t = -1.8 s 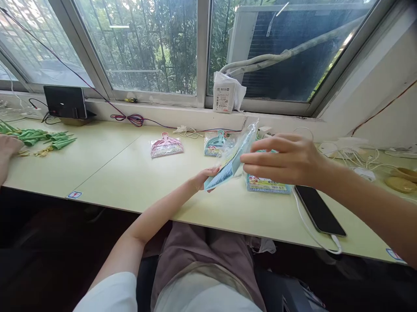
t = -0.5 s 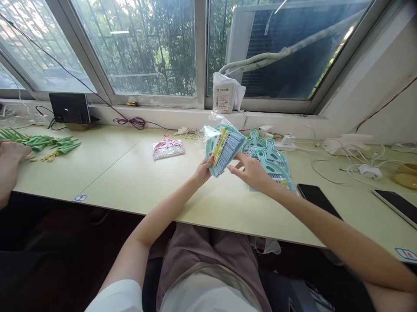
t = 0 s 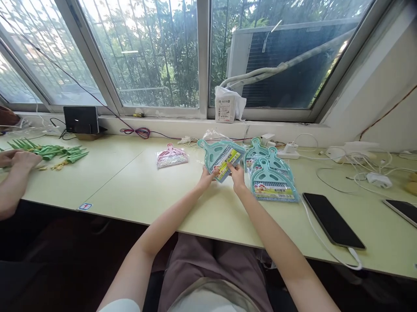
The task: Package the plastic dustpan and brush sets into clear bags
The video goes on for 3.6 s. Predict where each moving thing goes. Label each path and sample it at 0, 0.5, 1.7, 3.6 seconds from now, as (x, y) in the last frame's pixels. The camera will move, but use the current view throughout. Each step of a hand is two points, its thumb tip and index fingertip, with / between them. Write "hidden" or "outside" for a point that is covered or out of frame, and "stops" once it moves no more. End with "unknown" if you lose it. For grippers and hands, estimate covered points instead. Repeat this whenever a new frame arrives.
teal dustpan and brush set in clear bag: (222, 158) (225, 158) (223, 160) (204, 168)
left hand: (220, 170)/(213, 164) (224, 173)/(215, 165) (214, 162)/(213, 161) unknown
right hand: (226, 161)/(228, 163) (231, 163)/(235, 161) (229, 164)/(231, 161) (221, 169)/(219, 165)

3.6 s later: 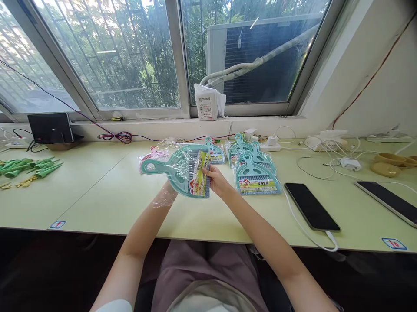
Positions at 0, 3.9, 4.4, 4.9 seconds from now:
teal dustpan and brush set in clear bag: (184, 170) (199, 160) (203, 152) (213, 149)
right hand: (201, 169)/(200, 165) (212, 162)/(212, 156) (215, 157)/(217, 150) (221, 154)/(223, 149)

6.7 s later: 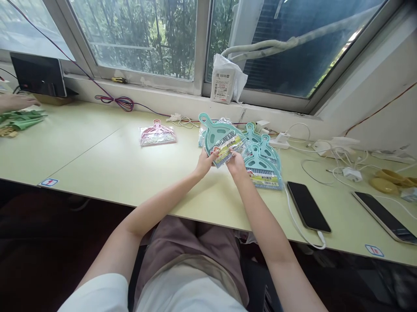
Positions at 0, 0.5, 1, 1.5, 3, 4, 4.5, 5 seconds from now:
teal dustpan and brush set in clear bag: (222, 140) (222, 141) (219, 139) (219, 140) (220, 140) (201, 147) (200, 151) (201, 151)
left hand: (220, 150)/(215, 147) (219, 152)/(214, 149) (217, 150)/(211, 147) (217, 149)/(211, 144) (218, 152)/(212, 148) (191, 154)/(194, 151) (190, 155)/(195, 152) unknown
right hand: (229, 148)/(228, 143) (229, 147)/(229, 146) (224, 149)/(226, 143) (222, 150)/(227, 141) (222, 149)/(227, 142) (208, 157)/(212, 142) (208, 167)/(208, 150) (213, 154)/(213, 157)

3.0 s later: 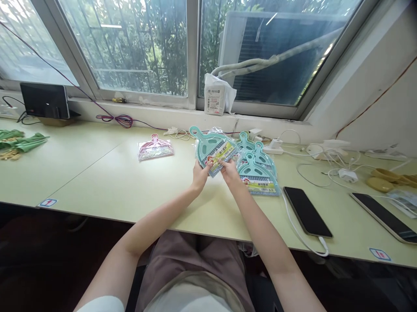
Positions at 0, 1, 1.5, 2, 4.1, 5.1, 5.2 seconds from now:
teal dustpan and brush set in clear bag: (215, 151) (197, 158) (197, 162) (197, 162) (203, 150) (208, 149) (206, 149)
left hand: (214, 162)/(208, 158) (188, 166)/(191, 162) (188, 167)/(192, 164) unknown
right hand: (218, 159)/(223, 152) (205, 167)/(208, 153) (205, 177)/(204, 161) (209, 164)/(209, 167) (217, 156)/(216, 155) (221, 156)/(223, 154) (219, 156)/(221, 155)

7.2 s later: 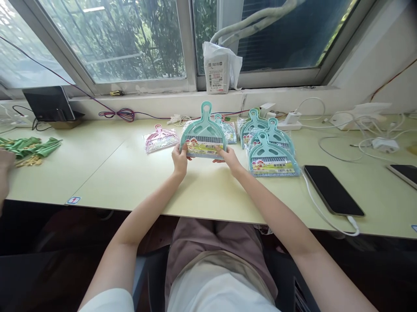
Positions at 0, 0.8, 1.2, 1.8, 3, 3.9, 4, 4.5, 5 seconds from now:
teal dustpan and brush set in clear bag: (204, 138) (207, 123) (228, 134) (229, 131) (223, 128) (223, 130) (213, 136) (206, 135) (212, 134)
left hand: (187, 143)/(188, 147) (191, 136)/(194, 141) (212, 143)/(212, 149) (213, 141)/(213, 147) (217, 142)/(211, 149) (234, 152)/(231, 154) (228, 147)/(228, 152) (210, 144)/(200, 143) (203, 141)/(195, 143)
right hand: (213, 147)/(214, 148) (213, 145)/(216, 139) (220, 143)/(222, 145) (221, 142)/(223, 144) (231, 137)/(232, 136) (242, 135)/(241, 136) (234, 138)/(232, 141) (225, 143)/(225, 145) (225, 143)/(227, 145)

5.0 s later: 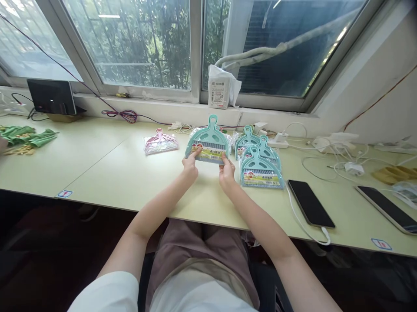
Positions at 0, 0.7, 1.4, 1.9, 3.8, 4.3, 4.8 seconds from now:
teal dustpan and brush set in clear bag: (210, 144) (216, 144) (216, 142) (217, 141) (158, 145) (163, 143) (162, 144)
right hand: (221, 153)/(222, 155) (233, 152)/(234, 153) (232, 150)/(232, 149) (237, 147)/(235, 147) (207, 161)/(202, 161) (199, 172)/(194, 173) (198, 173)/(193, 174)

